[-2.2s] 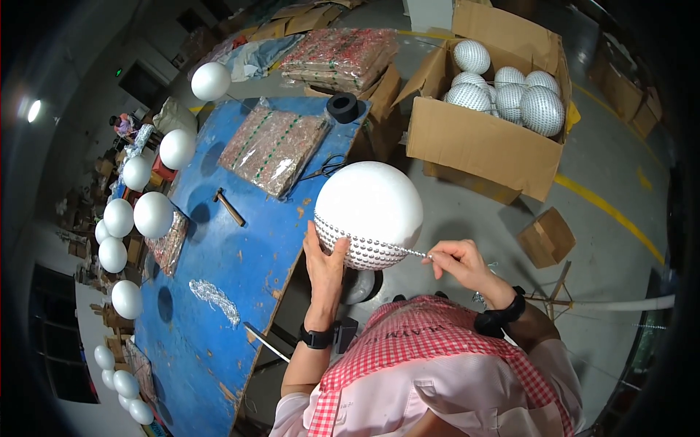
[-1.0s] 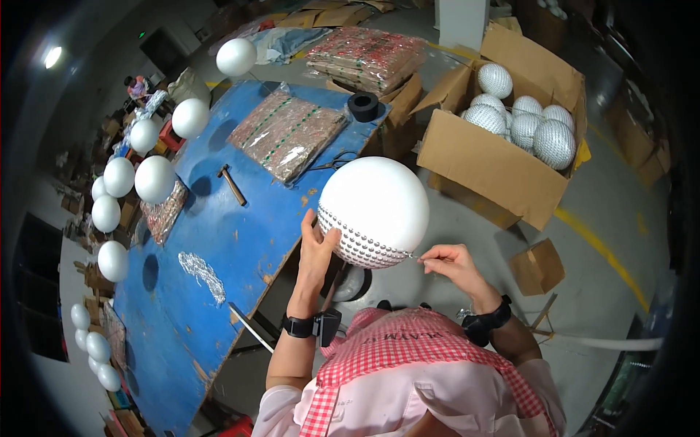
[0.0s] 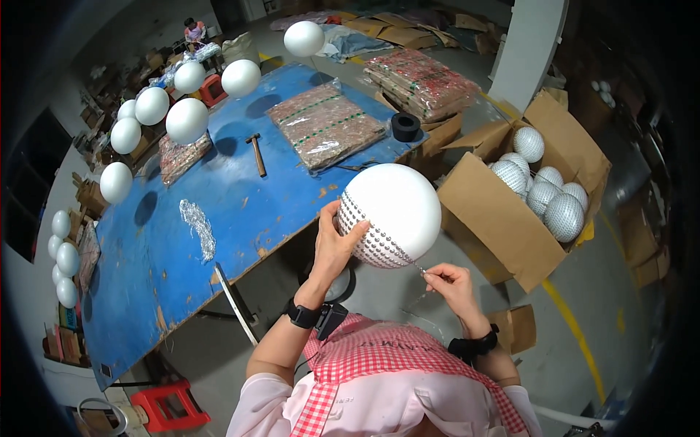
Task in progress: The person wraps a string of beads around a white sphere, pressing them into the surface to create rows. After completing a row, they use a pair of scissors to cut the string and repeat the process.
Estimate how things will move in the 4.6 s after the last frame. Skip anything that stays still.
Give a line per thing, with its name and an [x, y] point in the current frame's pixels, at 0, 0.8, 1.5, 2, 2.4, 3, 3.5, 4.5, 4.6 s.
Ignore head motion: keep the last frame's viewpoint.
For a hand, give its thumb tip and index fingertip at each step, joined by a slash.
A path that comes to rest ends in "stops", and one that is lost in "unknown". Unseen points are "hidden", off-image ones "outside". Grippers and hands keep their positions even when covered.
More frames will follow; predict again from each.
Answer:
silver bead string: [413, 263] [415, 262] [410, 253] [403, 249] [407, 250] [405, 248] [403, 254] [412, 250] [412, 250]
left hand: [366, 223]/[342, 205] [370, 228]/[330, 202] [351, 214]/[328, 200] [344, 204]/[325, 195] [356, 216]/[329, 191] [354, 212]/[331, 195] [354, 213]/[327, 195] [367, 223]/[330, 195] [367, 222]/[330, 196]
right hand: [427, 277]/[425, 276] [430, 277]/[425, 280] [424, 270]/[421, 269] [414, 263]/[415, 267] [416, 266]/[414, 267] [417, 266]/[417, 263] [417, 268]/[418, 268] stops

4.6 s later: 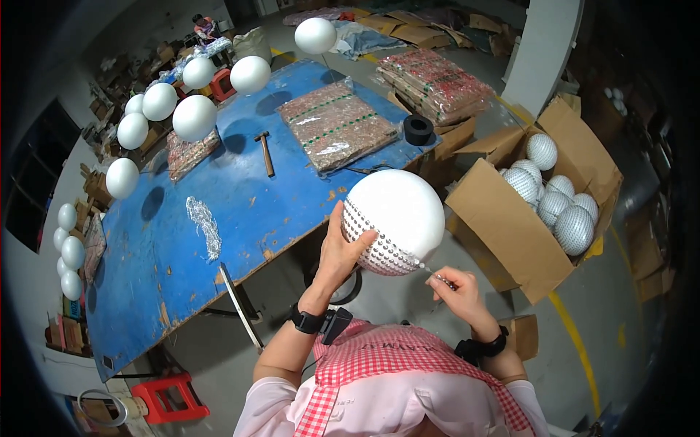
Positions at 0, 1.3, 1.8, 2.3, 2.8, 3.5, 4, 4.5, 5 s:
left hand: [376, 236]/[340, 205] [380, 236]/[342, 202] [383, 239]/[343, 202] [389, 244]/[346, 206] [386, 240]/[345, 205] [383, 238]/[347, 204] [369, 223]/[347, 207] [383, 232]/[356, 207] [393, 245]/[352, 206]
right hand: [430, 285]/[431, 283] [433, 272]/[429, 279] [441, 281]/[435, 278] [430, 265]/[422, 267] [424, 271]/[423, 269] [428, 269]/[429, 270] [431, 273]/[428, 275] [431, 274]/[432, 279] [431, 281]/[432, 285]

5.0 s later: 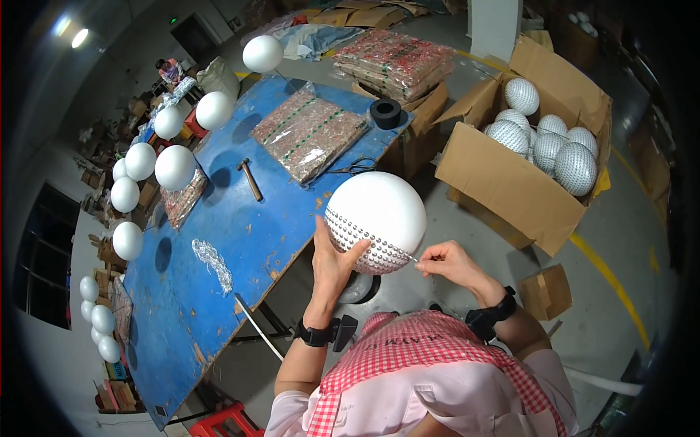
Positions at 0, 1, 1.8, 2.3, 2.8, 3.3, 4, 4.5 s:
silver bead string: [407, 256] [413, 262] stops
left hand: [368, 243]/[321, 215] [373, 244]/[329, 219] [378, 252]/[334, 219] [379, 255]/[328, 218] [378, 249]/[331, 223] [383, 258]/[336, 227] [368, 255]/[330, 239] [366, 257]/[321, 240]
right hand: [418, 268]/[421, 273] [431, 280]/[434, 284] [424, 267]/[426, 270] [431, 266]/[426, 274] [428, 269]/[428, 275] [433, 275]/[436, 278] [435, 274]/[439, 277] [439, 277]/[442, 280]

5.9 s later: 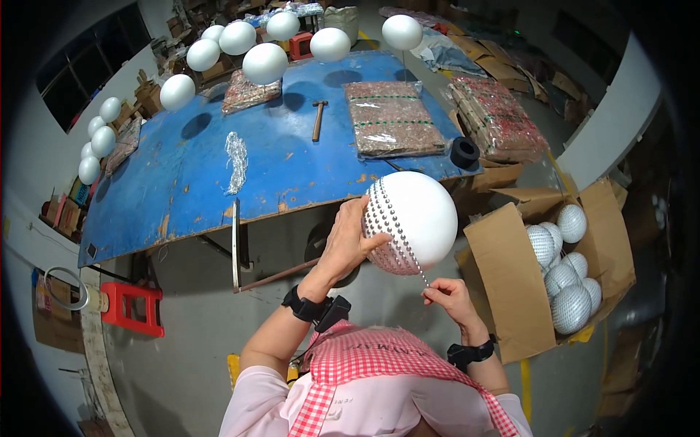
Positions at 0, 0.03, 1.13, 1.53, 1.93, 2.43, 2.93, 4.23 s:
left hand: [387, 235]/[361, 193] [389, 237]/[363, 192] [395, 229]/[360, 188] [389, 224]/[368, 187] [400, 237]/[367, 190] [392, 222]/[366, 188] [394, 221]/[363, 184] [395, 208]/[376, 185]
right hand: [426, 292]/[423, 296] [426, 292]/[423, 296] [418, 285]/[418, 282] [423, 278]/[420, 279] [433, 280]/[426, 277] [425, 276]/[423, 274] [430, 282]/[428, 282] [428, 277]/[425, 280]

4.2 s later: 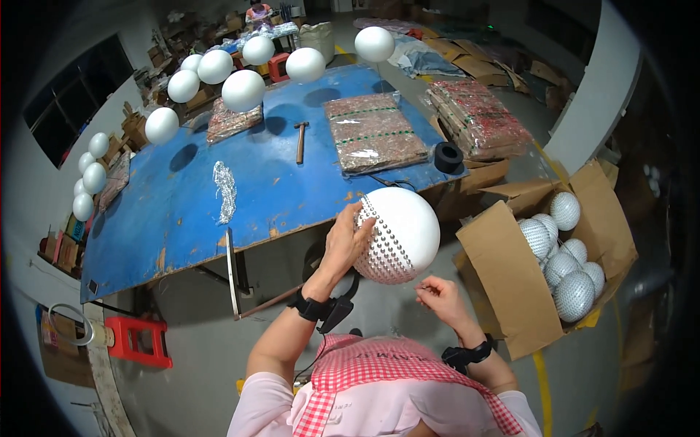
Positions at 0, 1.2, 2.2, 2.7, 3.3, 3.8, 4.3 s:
white foam sphere partly covered in beads: [393, 235] [393, 240] [396, 239] [404, 238] stops
silver bead string: [413, 271] [414, 279] [429, 286] [408, 296] [404, 284] [411, 282] [409, 281]
left hand: [378, 225]/[357, 204] [393, 241]/[370, 199] [404, 267]/[381, 217] [409, 269]/[390, 224] [412, 275]/[396, 233] [413, 275]/[395, 232] [406, 269]/[381, 224]
right hand: [419, 288]/[416, 291] [420, 304]/[417, 304] [440, 308]/[439, 308] [450, 342]/[452, 340] [416, 292]/[405, 292] [423, 291]/[416, 292] [419, 292]/[416, 289]

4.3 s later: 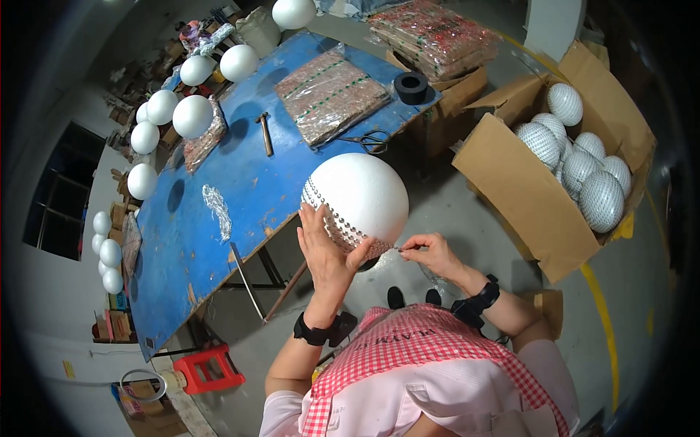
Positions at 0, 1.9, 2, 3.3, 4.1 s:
white foam sphere partly covered in beads: [355, 206] [347, 220] [347, 220] [343, 217] [341, 218]
silver bead string: [389, 246] [379, 263] [380, 263] [388, 245] [384, 250]
left hand: [371, 240]/[320, 206] [348, 245]/[305, 212] [348, 244]/[305, 212] [332, 229]/[300, 202] [344, 235]/[314, 203]
right hand: [403, 256]/[401, 252] [402, 285]/[395, 285] [401, 284]/[396, 283] [402, 263]/[400, 262] [404, 274]/[404, 269]

